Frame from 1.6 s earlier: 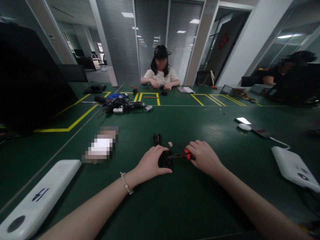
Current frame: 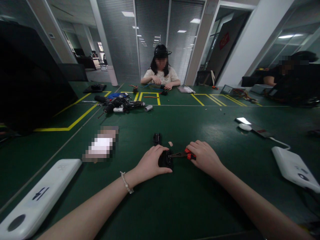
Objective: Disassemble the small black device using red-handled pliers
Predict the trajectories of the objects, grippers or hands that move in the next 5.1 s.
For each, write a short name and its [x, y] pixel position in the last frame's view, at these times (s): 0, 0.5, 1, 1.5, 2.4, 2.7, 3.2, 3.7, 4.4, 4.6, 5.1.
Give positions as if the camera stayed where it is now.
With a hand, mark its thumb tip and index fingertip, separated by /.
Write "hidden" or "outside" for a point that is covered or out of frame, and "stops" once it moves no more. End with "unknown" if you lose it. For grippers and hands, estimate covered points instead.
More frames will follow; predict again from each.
red-handled pliers: [187, 154] [187, 154] [188, 154] [187, 154] [187, 154] [187, 154] [187, 154] [186, 154] [190, 151] [195, 143] [201, 137]
right hand: [193, 156]/[187, 151] [193, 157]/[187, 151] [193, 157]/[187, 150] [192, 156]/[187, 150] [193, 157]/[186, 150] [192, 157]/[186, 149] [188, 157]/[186, 152] [190, 156]/[186, 150] [191, 154]/[188, 147] [192, 148]/[190, 140] [201, 138]/[193, 133]

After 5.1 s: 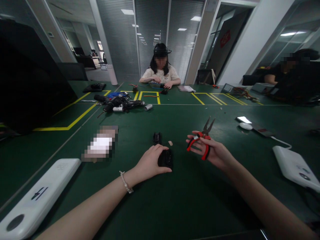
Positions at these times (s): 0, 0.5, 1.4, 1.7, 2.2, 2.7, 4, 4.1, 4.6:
red-handled pliers: [202, 137] [202, 139] [190, 149] [204, 137] [201, 137] [202, 138] [187, 152] stops
right hand: [201, 138]/[193, 132] [202, 134]/[194, 132] [188, 152]/[188, 149] [198, 135]/[195, 137] [204, 134]/[197, 132] [203, 134]/[197, 131] [190, 155]/[185, 147] stops

